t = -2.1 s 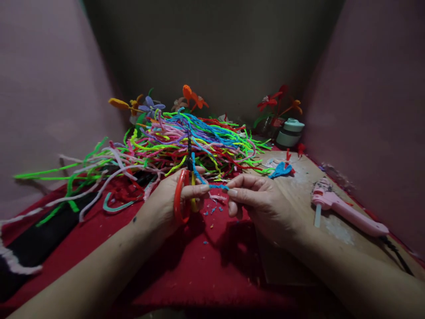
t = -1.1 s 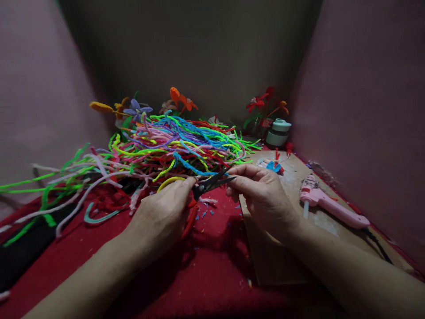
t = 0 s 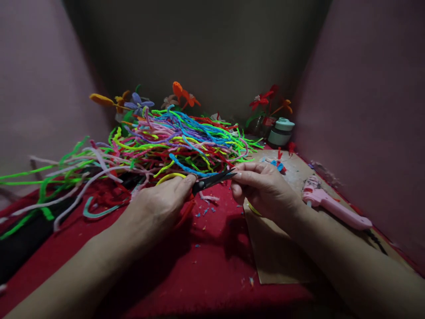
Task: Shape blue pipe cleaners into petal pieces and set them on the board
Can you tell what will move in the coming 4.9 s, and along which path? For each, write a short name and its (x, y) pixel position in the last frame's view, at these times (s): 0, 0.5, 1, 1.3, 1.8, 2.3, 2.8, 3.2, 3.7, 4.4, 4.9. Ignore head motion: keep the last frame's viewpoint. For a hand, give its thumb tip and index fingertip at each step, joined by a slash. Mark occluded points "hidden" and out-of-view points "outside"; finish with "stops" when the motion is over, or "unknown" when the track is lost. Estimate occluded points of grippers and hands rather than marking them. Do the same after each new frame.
red and yellow handled scissors: (197, 186) (197, 183) (197, 185) (196, 184) (197, 184) (197, 186) (198, 188) (198, 188) (178, 175) (170, 173) (172, 173)
blue pipe cleaner: (193, 172) (193, 174) (196, 172) (196, 172) (200, 173) (198, 174) (199, 174) (200, 174) (198, 178) (187, 180) (188, 180)
left hand: (183, 196)/(196, 185) (181, 196)/(196, 188) (178, 199)/(194, 182) (175, 194)/(192, 178) (176, 192)/(192, 175) (179, 202)/(194, 180) (182, 200)/(196, 185) (183, 201)/(196, 184) (203, 191)/(200, 188) (199, 185)/(188, 175) (200, 185)/(190, 180)
right hand: (233, 176)/(235, 183) (232, 173)/(236, 186) (235, 169)/(240, 183) (235, 171)/(240, 183) (235, 173)/(243, 185) (235, 176)/(242, 186) (236, 173)/(245, 183) (236, 173)/(244, 183) (229, 178)/(233, 186) (210, 206)/(211, 207) (212, 209)/(212, 209)

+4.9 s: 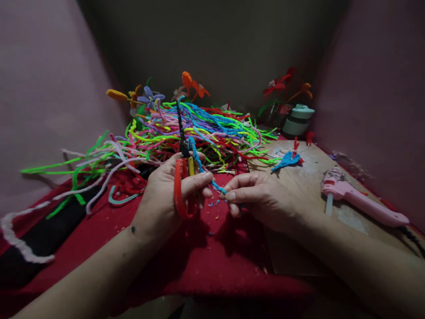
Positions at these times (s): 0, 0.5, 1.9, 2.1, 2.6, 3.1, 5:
red and yellow handled scissors: (186, 161) (207, 174) (207, 177) (209, 178) (207, 175) stops
blue pipe cleaner: (201, 168) (217, 144) (218, 148) (220, 148) (220, 147) (219, 147) (216, 152)
left hand: (214, 174)/(203, 169) (201, 185)/(208, 168) (188, 186)/(201, 170) (192, 187)/(203, 173) (190, 184)/(201, 168) (188, 187)/(200, 171) (194, 187)/(202, 181)
right hand: (226, 198)/(226, 198) (245, 165)/(243, 166) (245, 167)/(244, 169) (244, 166)/(245, 169) (244, 163)/(244, 169) (245, 165)/(244, 168) (245, 165)/(248, 171)

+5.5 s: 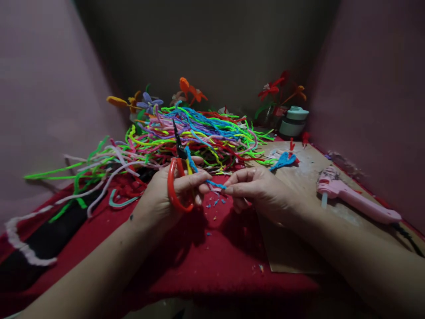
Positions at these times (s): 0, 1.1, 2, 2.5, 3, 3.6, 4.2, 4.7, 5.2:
red and yellow handled scissors: (182, 165) (196, 174) (212, 193) stops
blue pipe cleaner: (197, 173) (249, 71) (202, 131) (207, 152) (187, 149) (171, 162) (200, 136) (187, 134) (201, 142)
left hand: (209, 174)/(205, 163) (196, 183)/(199, 171) (221, 153)/(221, 155) (194, 112)/(192, 110) (165, 103)/(164, 97) (142, 117)/(138, 113) (196, 140)/(199, 134) (192, 144)/(195, 135) (207, 142)/(205, 143)
right hand: (225, 193)/(229, 197) (274, 132)/(245, 136) (230, 179)/(229, 188) (220, 186)/(230, 190) (217, 193)/(223, 198) (215, 199)/(220, 206) (227, 181)/(231, 189) (228, 181)/(231, 187) (242, 158)/(234, 152)

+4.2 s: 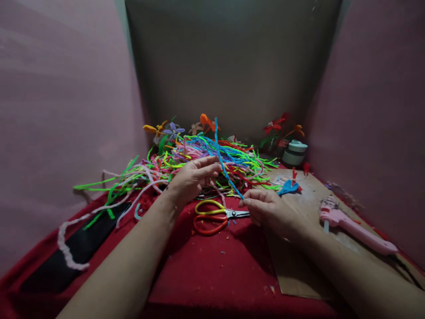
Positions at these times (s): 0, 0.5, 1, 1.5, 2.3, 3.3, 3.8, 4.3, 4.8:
blue pipe cleaner: (222, 164) (213, 163) (222, 169) (250, 190) (246, 181) (237, 175) (238, 175) (234, 175) (234, 175)
left hand: (220, 168)/(221, 162) (217, 171)/(219, 163) (228, 170)/(225, 169) (250, 189)/(247, 192) (254, 191)/(250, 191) (247, 185)/(248, 184) (247, 187)/(248, 186) (248, 187)/(247, 189) (247, 186)/(242, 190)
right hand: (243, 202)/(246, 210) (244, 203)/(245, 208) (255, 184)/(248, 178) (252, 189)/(251, 198) (245, 202)/(242, 212) (248, 195)/(246, 199) (247, 198)/(249, 202) (246, 196)/(249, 194) (245, 196)/(243, 201)

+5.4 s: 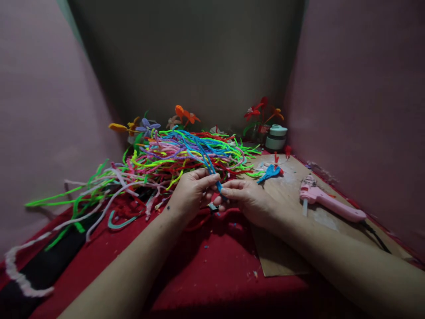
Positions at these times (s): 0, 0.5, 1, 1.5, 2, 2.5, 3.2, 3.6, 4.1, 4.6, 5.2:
blue pipe cleaner: (211, 167) (214, 173) (216, 173) (216, 174) (218, 177) (221, 176) (220, 178) (223, 176) (216, 192) (221, 182) (224, 182)
left hand: (222, 177)/(216, 181) (222, 176)/(216, 181) (223, 178)/(218, 183) (223, 178)/(217, 184) (222, 176)/(216, 186) (223, 183)/(222, 184) (222, 184)/(225, 186) (220, 187)/(216, 191) (220, 200)/(215, 205) (221, 183)/(219, 180) (224, 189)/(218, 195)
right hand: (221, 191)/(222, 196) (221, 191)/(222, 195) (222, 192)/(222, 195) (222, 192)/(222, 195) (225, 190)/(225, 192) (226, 189)/(227, 190) (225, 190)/(226, 193) (225, 194)/(226, 198) (226, 201)/(224, 208) (228, 187)/(228, 195) (226, 194)/(225, 201)

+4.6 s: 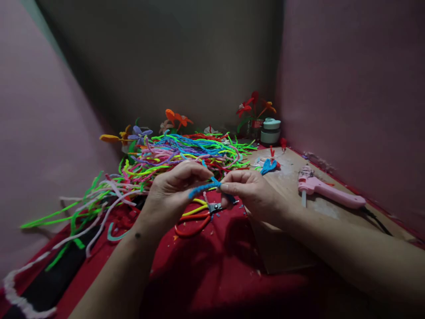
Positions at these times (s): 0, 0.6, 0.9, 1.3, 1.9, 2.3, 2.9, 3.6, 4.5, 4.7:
blue pipe cleaner: (214, 183) (218, 183) (217, 187) (219, 185) (219, 202) (218, 196) (218, 199) (217, 202) (221, 208) (221, 209)
left hand: (213, 185)/(211, 182) (219, 190)/(213, 196) (217, 186)/(211, 193) (214, 189)/(214, 196) (217, 193)/(210, 204) (216, 189)/(213, 197) (217, 187)/(214, 196) (216, 183)/(211, 192) (218, 184)/(216, 190) (219, 186)/(217, 192)
right hand: (222, 188)/(222, 196) (221, 195)/(220, 202) (217, 192)/(220, 200) (218, 195)/(220, 201) (220, 190)/(217, 193) (217, 198)/(222, 205) (216, 199)/(217, 204) (218, 199)/(215, 207) (214, 201)/(213, 209) (213, 203)/(216, 211)

